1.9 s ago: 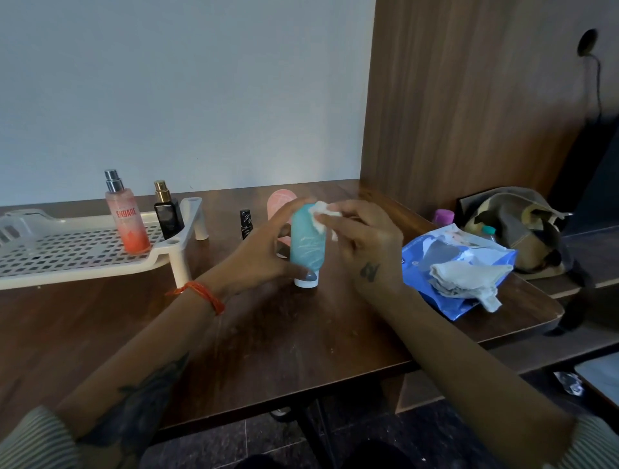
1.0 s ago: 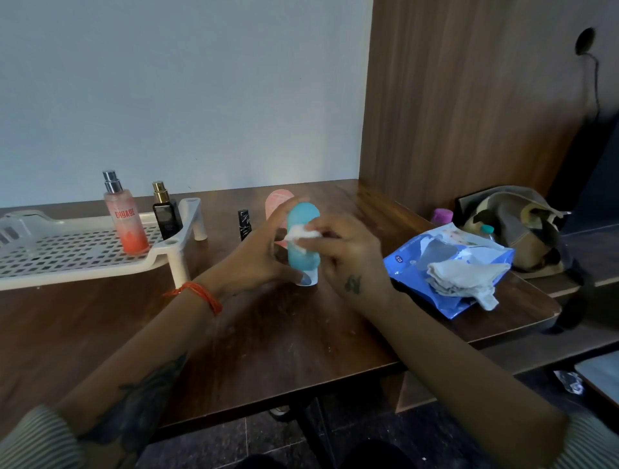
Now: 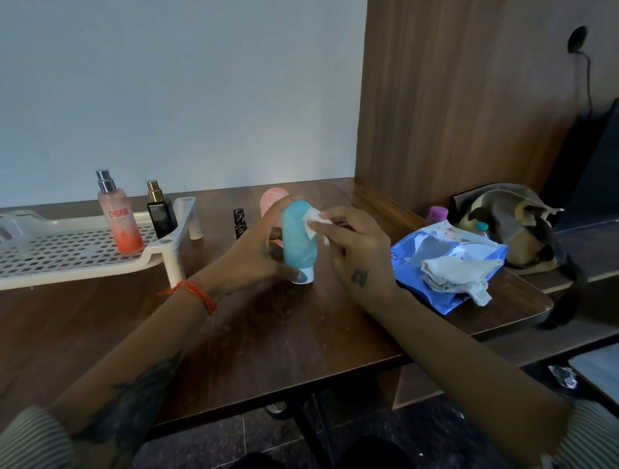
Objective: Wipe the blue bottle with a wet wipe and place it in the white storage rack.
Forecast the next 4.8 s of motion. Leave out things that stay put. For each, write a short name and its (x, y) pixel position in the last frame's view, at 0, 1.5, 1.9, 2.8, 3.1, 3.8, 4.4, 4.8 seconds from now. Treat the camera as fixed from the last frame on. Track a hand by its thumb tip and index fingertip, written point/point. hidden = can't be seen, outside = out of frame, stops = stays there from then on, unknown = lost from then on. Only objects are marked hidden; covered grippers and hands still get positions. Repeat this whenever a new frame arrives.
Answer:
small white wet wipe: (315, 222) (314, 251) (318, 252) (297, 265) (290, 238) (315, 251) (304, 265) (282, 223)
right hand: (314, 226)/(314, 217) (322, 249)/(317, 248) (324, 254)/(319, 253) (310, 267)/(302, 265) (308, 248)/(298, 237) (321, 254)/(317, 249) (311, 266)/(308, 260) (297, 259)/(288, 234)

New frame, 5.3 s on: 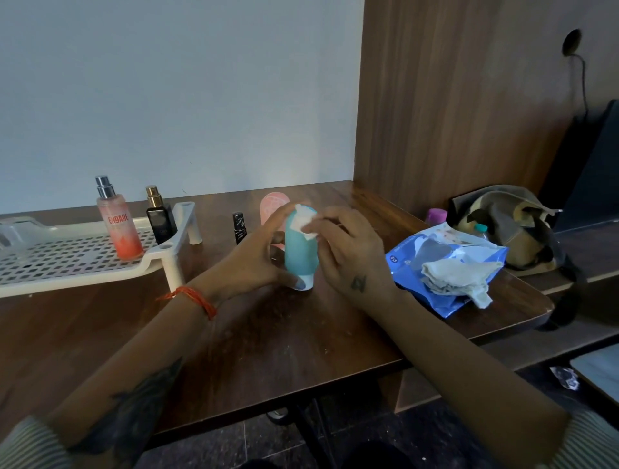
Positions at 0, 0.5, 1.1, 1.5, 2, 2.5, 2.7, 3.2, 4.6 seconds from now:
small white wet wipe: (304, 219) (320, 237) (308, 246) (311, 234) (318, 224) (311, 218) (299, 224) (314, 222) (315, 232)
left hand: (309, 286)/(307, 202) (312, 283)/(308, 204) (313, 272)/(306, 205) (313, 270)/(301, 194) (309, 269)/(314, 210) (310, 269)/(311, 202) (309, 267)/(313, 207) (311, 282)/(315, 203) (313, 281)/(309, 204)
right hand: (321, 234)/(312, 226) (326, 245)/(324, 239) (319, 246)/(315, 240) (325, 237)/(318, 225) (329, 228)/(324, 212) (320, 238)/(318, 216) (314, 237)/(307, 218) (328, 234)/(318, 218) (332, 238)/(320, 226)

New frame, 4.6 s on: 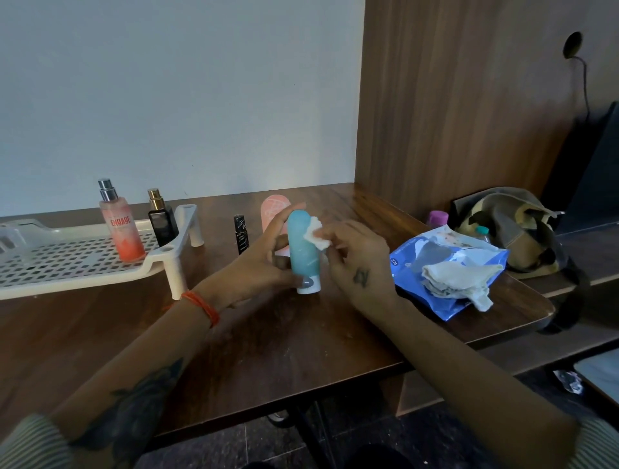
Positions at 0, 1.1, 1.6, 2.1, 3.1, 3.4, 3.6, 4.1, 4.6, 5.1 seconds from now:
small white wet wipe: (315, 234) (306, 262) (311, 270) (303, 272) (292, 248) (312, 217) (324, 246) (311, 228) (305, 210) (309, 276)
right hand: (332, 241)/(321, 229) (318, 260)/(312, 257) (324, 269)/(314, 267) (321, 273)/(304, 267) (313, 256)/(302, 246) (330, 218)/(317, 213) (324, 251)/(323, 246) (320, 232)/(315, 225) (321, 216)/(308, 209) (333, 281)/(311, 277)

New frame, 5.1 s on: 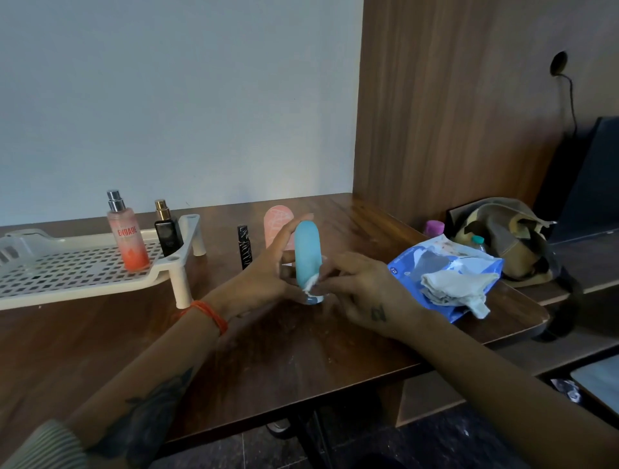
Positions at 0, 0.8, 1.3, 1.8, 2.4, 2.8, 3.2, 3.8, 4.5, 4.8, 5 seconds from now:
blue squeeze bottle: (309, 261) (308, 261) (302, 237) (300, 227) (295, 225) (294, 235) (297, 236) (154, 201) (63, 219) (76, 236) (76, 237)
small white wet wipe: (311, 284) (324, 257) (311, 267) (322, 263) (323, 258) (325, 279) (338, 291) stops
left hand: (317, 303)/(317, 217) (322, 297)/(313, 213) (312, 251)/(290, 209) (306, 245)/(286, 191) (307, 242)/(276, 184) (321, 253)/(277, 182) (323, 255)/(275, 185) (65, 156)/(51, 135) outside/(26, 199) (12, 197)/(36, 204) (13, 198)/(37, 205)
right hand: (335, 289)/(314, 286) (324, 262)/(321, 257) (315, 269)/(313, 259) (318, 275)/(312, 256) (319, 264)/(318, 252) (324, 277)/(327, 270) (280, 219)/(296, 209) (156, 179)/(159, 170) (58, 206)/(61, 193) (72, 221)/(74, 210) (73, 223)/(73, 212)

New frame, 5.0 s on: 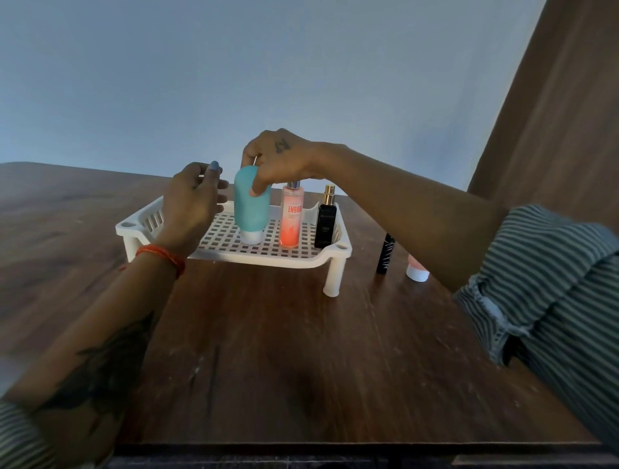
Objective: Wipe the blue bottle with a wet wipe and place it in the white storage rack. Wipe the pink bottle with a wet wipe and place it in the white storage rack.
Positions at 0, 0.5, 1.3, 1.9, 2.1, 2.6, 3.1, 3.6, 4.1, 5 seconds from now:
pink squeeze bottle: (420, 258) (420, 258) (426, 247) (454, 275) (455, 274) (454, 276) (455, 280) (462, 279) (459, 280) (457, 277)
small white wet wipe: (497, 322) (497, 322) (497, 322) (497, 322) (497, 322) (472, 234) (447, 245) (477, 236) (495, 244) (454, 258)
left hand: (212, 159)/(219, 167) (244, 109)/(231, 97) (426, 233)/(423, 212) (468, 313)/(465, 226) (465, 315)/(464, 226) (467, 314)/(460, 232) (470, 318)/(469, 241) (469, 314)/(479, 231) (467, 318)/(471, 233) (471, 316)/(469, 230)
right hand: (251, 191)/(248, 180) (277, 145)/(277, 121) (425, 249)/(430, 220) (460, 275)/(464, 241) (488, 274)/(489, 254) (492, 244)/(487, 228) (446, 272)/(447, 251) (485, 254)/(468, 233) (503, 257)/(494, 231) (465, 282)/(462, 256)

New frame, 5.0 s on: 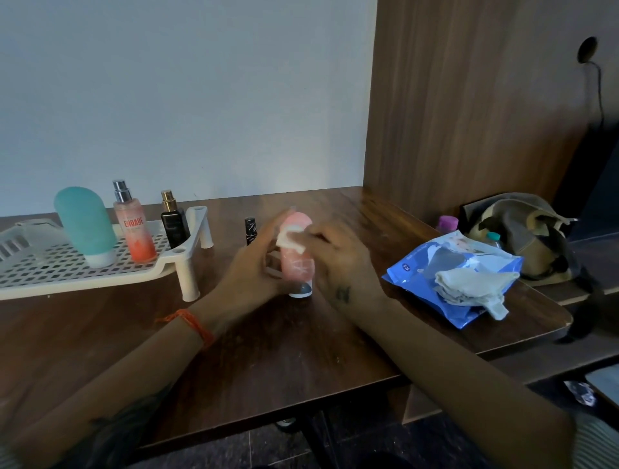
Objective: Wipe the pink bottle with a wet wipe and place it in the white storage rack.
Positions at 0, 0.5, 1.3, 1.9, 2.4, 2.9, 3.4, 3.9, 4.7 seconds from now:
small white wet wipe: (291, 238) (297, 238) (286, 261) (292, 232) (290, 268) (296, 273) (306, 236) (312, 259) (278, 254)
right hand: (312, 257)/(299, 234) (308, 260)/(299, 238) (302, 275)/(292, 269) (310, 249)/(296, 236) (306, 277)/(292, 271) (309, 276)/(298, 272) (321, 252)/(312, 243) (322, 265)/(317, 257) (296, 273)/(288, 267)

